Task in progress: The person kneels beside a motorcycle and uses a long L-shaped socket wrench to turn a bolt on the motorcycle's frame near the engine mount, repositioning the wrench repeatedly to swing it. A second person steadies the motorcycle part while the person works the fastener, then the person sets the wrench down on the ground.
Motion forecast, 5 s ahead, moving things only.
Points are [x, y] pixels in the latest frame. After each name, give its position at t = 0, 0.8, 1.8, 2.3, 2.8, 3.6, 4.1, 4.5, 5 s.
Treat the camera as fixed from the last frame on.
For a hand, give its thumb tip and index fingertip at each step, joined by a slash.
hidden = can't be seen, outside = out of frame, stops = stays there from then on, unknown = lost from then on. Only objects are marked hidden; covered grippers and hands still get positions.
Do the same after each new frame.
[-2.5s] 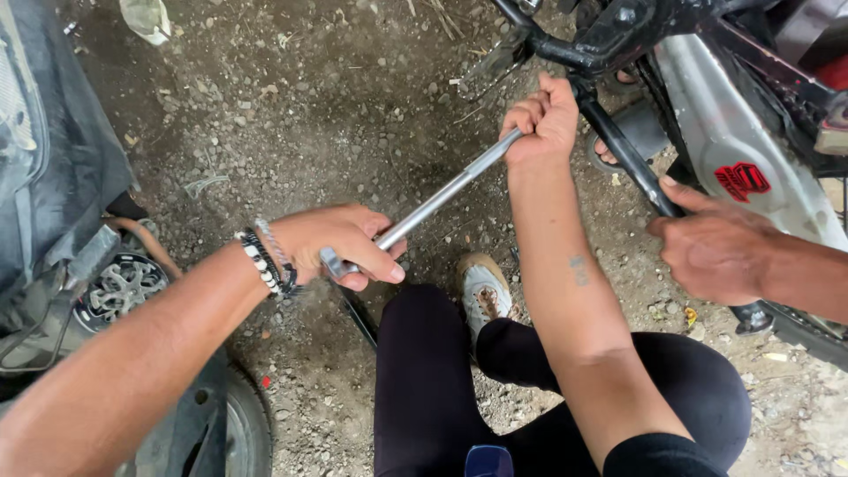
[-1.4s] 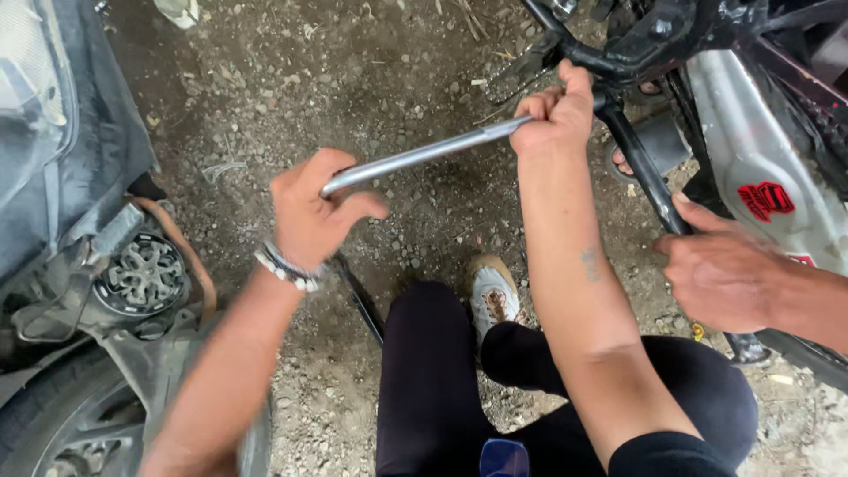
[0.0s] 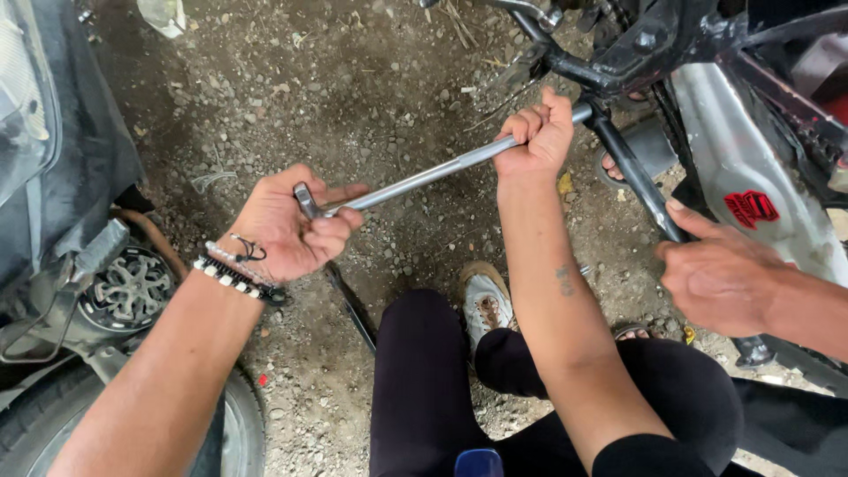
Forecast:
chrome L-shaped socket wrench: [444, 170] [448, 169] [461, 187] [446, 158] [439, 162] [458, 151] [451, 172] [455, 146] [450, 179]
left hand: [319, 178]/[367, 196] [296, 209]/[346, 220] [352, 194]/[383, 201] [346, 190]/[334, 192] [307, 164]/[327, 172] [406, 164]/[397, 160] [319, 165]/[340, 174] [377, 185]/[388, 186] [378, 159]/[365, 147]
right hand: [549, 88]/[552, 107] [543, 94]/[552, 125] [554, 88]/[558, 116] [526, 76]/[527, 119] [512, 92]/[513, 131] [528, 101]/[524, 126] [532, 110]/[524, 138] [535, 73]/[537, 109] [539, 94]/[536, 126]

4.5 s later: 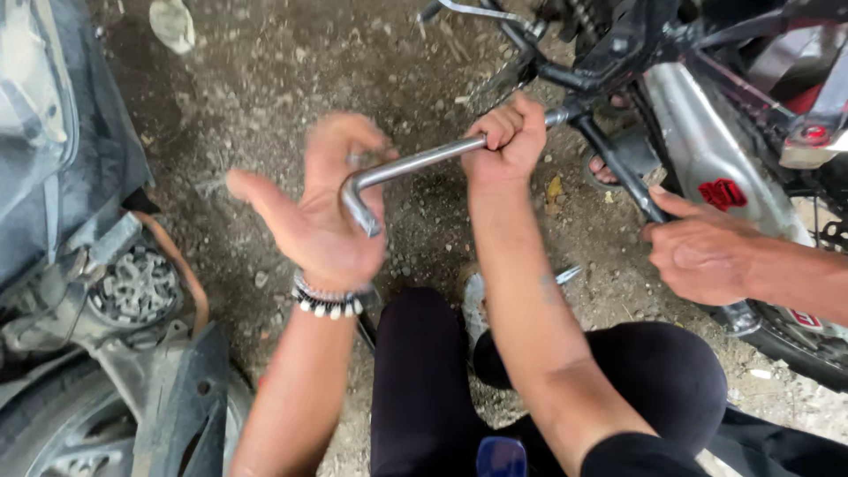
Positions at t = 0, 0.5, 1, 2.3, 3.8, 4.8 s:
chrome L-shaped socket wrench: [450, 151] [445, 181] [445, 152] [438, 222] [443, 168] [445, 155]
left hand: [378, 185]/[388, 186] [379, 162]/[366, 150] [341, 167]/[326, 158] [308, 257]/[326, 280] [332, 176]/[326, 178] [377, 155]/[354, 183]
right hand: [526, 84]/[528, 117] [528, 103]/[526, 133] [538, 88]/[518, 118] [487, 162]/[482, 188] [500, 98]/[505, 108] [533, 94]/[534, 122]

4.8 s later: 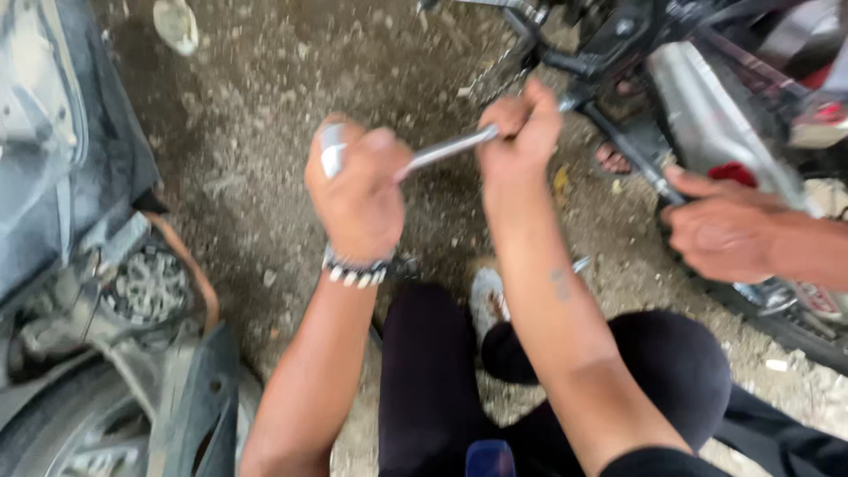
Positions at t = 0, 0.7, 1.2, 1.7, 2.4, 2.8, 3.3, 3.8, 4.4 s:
chrome L-shaped socket wrench: [448, 148] [454, 240] [446, 263] [444, 263] [419, 284] [402, 287] [389, 240] [435, 240] [439, 230]
left hand: [380, 148]/[358, 176] [361, 262]/[357, 286] [366, 282]/[365, 301] [364, 280]/[367, 295] [331, 304]/[340, 301] [292, 305]/[309, 307] [286, 258]/[306, 260] [335, 266]/[350, 271] [358, 250]/[364, 250]
right hand: [535, 85]/[537, 113] [491, 186]/[494, 194] [471, 214]/[476, 219] [469, 214]/[478, 219] [455, 233]/[448, 237] [434, 252]/[428, 257] [532, 328]/[533, 328] [486, 360]/[495, 357] [496, 355]/[504, 353]

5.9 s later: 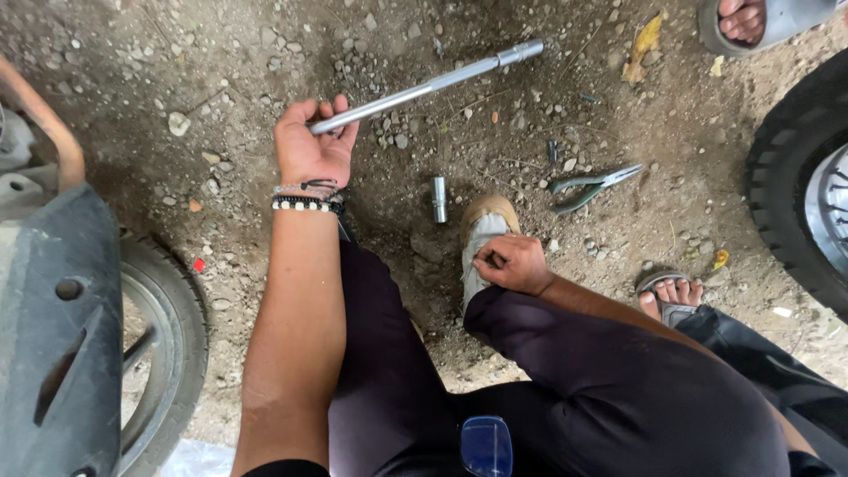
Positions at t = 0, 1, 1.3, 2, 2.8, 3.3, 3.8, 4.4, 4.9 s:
chrome L-shaped socket wrench: [424, 87] [490, 68] [506, 15] outside outside outside outside outside outside
left hand: [304, 99]/[312, 108] [249, 101]/[287, 121] [236, 86]/[277, 105] outside outside outside [374, 106]/[332, 10] outside outside
right hand: [477, 261]/[487, 258] [532, 45]/[494, 27] outside outside outside outside outside outside outside

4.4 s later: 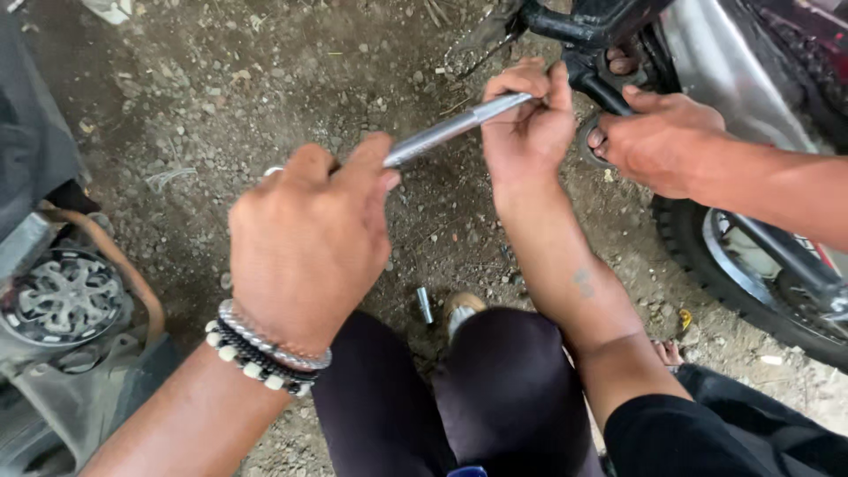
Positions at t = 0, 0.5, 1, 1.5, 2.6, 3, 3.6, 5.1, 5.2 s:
chrome L-shaped socket wrench: [448, 130] [448, 128] [437, 124] [439, 126] [430, 160] [426, 150] [448, 180] [433, 144] [434, 144]
left hand: [390, 175]/[384, 137] [383, 166]/[369, 154] [351, 164]/[327, 114] [416, 206]/[336, 230] [271, 207]/[277, 204] [291, 210]/[302, 221] [331, 233]/[319, 211] [320, 244]/[324, 195] [311, 219]/[315, 181]
right hand: [558, 68]/[537, 71] [570, 52]/[553, 69] [553, 53]/[539, 77] [567, 56]/[554, 82] [555, 90]/[541, 75] [552, 83]/[538, 72] [544, 102]/[529, 92] [519, 100]/[509, 91] [518, 102]/[510, 97]

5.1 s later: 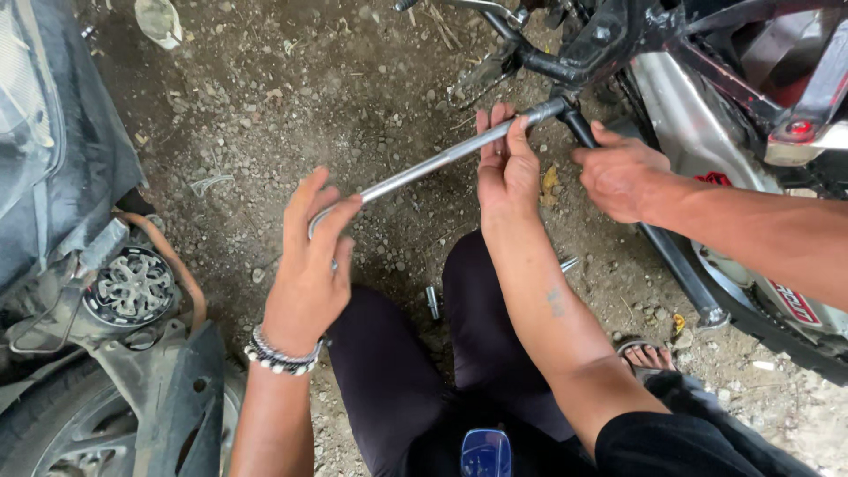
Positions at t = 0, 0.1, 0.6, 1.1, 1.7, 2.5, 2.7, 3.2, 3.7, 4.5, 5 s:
chrome L-shaped socket wrench: [441, 160] [442, 159] [432, 177] [427, 168] [435, 162] [433, 172] [436, 164] [438, 170] [446, 175] [444, 159] [444, 160]
left hand: [342, 248]/[346, 208] [335, 227]/[338, 196] [283, 184]/[294, 171] [349, 237]/[309, 198] [386, 244]/[316, 199] [354, 214]/[333, 198] [329, 204]/[338, 200] [335, 213]/[328, 188] [312, 197]/[343, 198] [371, 221]/[340, 175] [404, 248]/[376, 253]
right hand: [522, 118]/[514, 109] [522, 119]/[515, 114] [513, 120]/[493, 108] [501, 132]/[490, 125] [497, 133]/[486, 128] [503, 132]/[487, 131] [499, 139]/[477, 126] [499, 137]/[483, 127] [502, 140]/[481, 130] [489, 133]/[478, 118] [502, 132]/[491, 118]

